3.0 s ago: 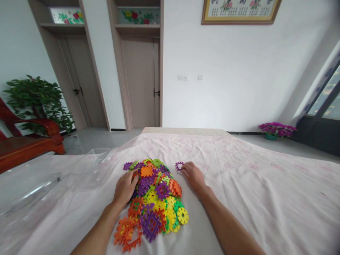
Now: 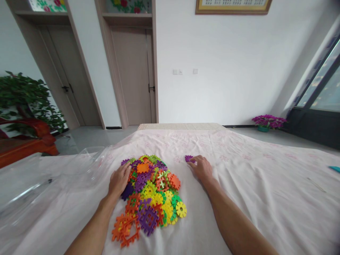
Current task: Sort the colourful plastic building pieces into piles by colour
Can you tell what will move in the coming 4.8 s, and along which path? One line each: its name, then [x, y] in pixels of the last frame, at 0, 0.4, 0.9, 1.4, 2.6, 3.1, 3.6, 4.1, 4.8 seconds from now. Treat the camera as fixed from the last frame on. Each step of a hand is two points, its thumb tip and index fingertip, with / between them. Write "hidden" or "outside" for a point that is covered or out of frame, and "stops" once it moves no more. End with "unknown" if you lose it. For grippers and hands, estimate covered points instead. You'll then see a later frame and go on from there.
orange toothed piece: [174, 181] [174, 182] [193, 155] [208, 160] hidden hidden hidden hidden hidden
orange toothed piece: hidden hidden [171, 175] [171, 175] [198, 158] [212, 158] stops
lime green frame piece: hidden hidden hidden hidden hidden hidden [168, 176] [180, 166] [230, 161]
right hand: [189, 162]/[189, 162] [175, 182]/[175, 177] [195, 156]/[197, 157] [214, 165]/[208, 160] [197, 156]/[199, 158] [213, 163]/[210, 162] [174, 177]/[172, 167] [182, 164]/[185, 165] [231, 167]/[230, 167]

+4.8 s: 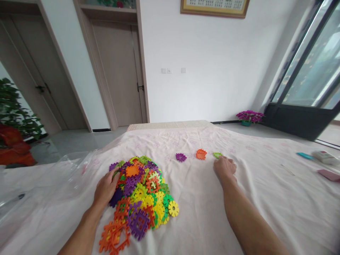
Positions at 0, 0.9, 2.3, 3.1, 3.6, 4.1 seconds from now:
lime green toothed piece: [162, 181] [163, 183] [218, 156] stops
lime green toothed piece: hidden hidden [160, 174] [160, 174] [161, 177] [172, 159]
right hand: [219, 161]/[218, 160] [167, 188]/[167, 185] [222, 160]/[218, 156] [165, 172]/[164, 170] [161, 182]/[162, 174] [174, 158]/[174, 158]

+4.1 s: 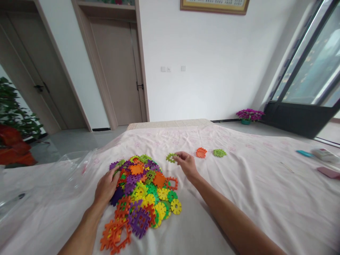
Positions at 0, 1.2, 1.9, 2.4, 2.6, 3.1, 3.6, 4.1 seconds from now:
lime green toothed piece: [172, 158] [219, 153] stops
orange open-frame piece: [172, 183] [172, 183] [194, 151] [198, 153] [200, 153] [200, 153] hidden hidden
orange solid square piece: [159, 180] [159, 180] [159, 180] [159, 180] [159, 180] [165, 171] [199, 152] [200, 153]
right hand: [174, 157]/[173, 156] [176, 179]/[173, 171] [193, 153]/[192, 152] [195, 157]/[191, 155] [172, 170]/[172, 168] [168, 170]/[168, 167] [202, 155]/[199, 151] [172, 167]/[171, 164]

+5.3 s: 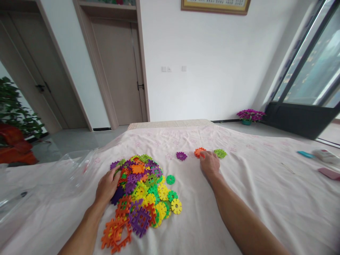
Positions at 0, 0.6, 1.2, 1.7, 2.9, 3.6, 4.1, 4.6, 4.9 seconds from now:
purple toothed piece: [156, 171] [156, 171] [177, 154] [180, 153] hidden hidden hidden hidden hidden
purple toothed piece: hidden hidden [152, 164] [152, 164] [180, 154] stops
green snowflake disc: [171, 179] [171, 179] [171, 179] [171, 179] [171, 179] [177, 170] [216, 168] stops
right hand: [202, 156]/[200, 153] [158, 178]/[157, 167] [178, 157]/[176, 156] [180, 162]/[172, 158] [185, 155]/[180, 149] [179, 169]/[178, 168] [219, 165]/[217, 165] [176, 192]/[176, 188] [174, 194]/[175, 190]

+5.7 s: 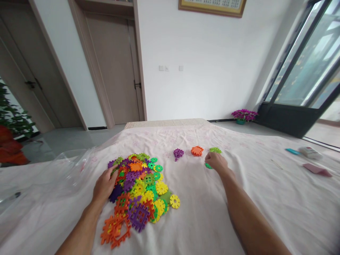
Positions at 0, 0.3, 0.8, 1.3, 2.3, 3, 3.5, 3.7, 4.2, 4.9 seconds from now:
green snowflake disc: [158, 169] [158, 169] [160, 169] [193, 160] [208, 164] stops
yellow snowflake disc: [175, 201] [175, 201] [175, 201] [175, 201] [175, 201] [175, 201] [175, 194] [180, 173] hidden hidden
lime green solid piece: [167, 197] [167, 197] [167, 197] [167, 197] [167, 197] [167, 197] [167, 197] [167, 197] [167, 197] [165, 165]
left hand: [117, 169]/[118, 165] [116, 170]/[118, 165] [116, 169]/[118, 165] [117, 169]/[118, 165] [163, 209]/[169, 190] [157, 183]/[159, 174] [115, 164]/[118, 159] [105, 170]/[108, 167] [110, 171]/[111, 170] [110, 172]/[111, 170]
right hand: [207, 162]/[206, 162] [177, 167]/[174, 164] [162, 172]/[159, 171] [195, 156]/[193, 157] [179, 170]/[178, 168] [173, 202]/[171, 191] [174, 195]/[174, 188] [179, 172]/[180, 171] [166, 180]/[167, 172] [169, 163]/[168, 165]

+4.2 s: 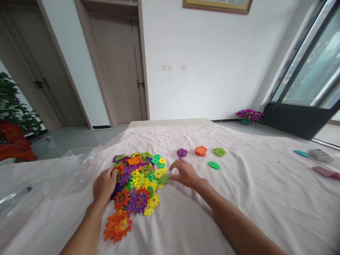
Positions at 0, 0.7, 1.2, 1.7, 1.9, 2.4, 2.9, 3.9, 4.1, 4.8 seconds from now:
lime green solid piece: [164, 179] [169, 165] [215, 149] [219, 151] stops
yellow snowflake disc: hidden hidden [160, 172] [160, 172] [160, 172] [160, 172] [161, 172] [187, 171] stops
yellow snowflake disc: [163, 161] [163, 161] [163, 161] [163, 161] [163, 161] [163, 161] [163, 161] [163, 161] [163, 161] [171, 160]
right hand: [170, 179]/[171, 171] [174, 162]/[172, 165] [219, 150]/[218, 149] [219, 151]/[218, 148] [198, 152]/[197, 150] [162, 173]/[162, 170] [162, 176]/[162, 172] [182, 164]/[179, 164] [169, 162]/[167, 160] [173, 159]/[172, 160]

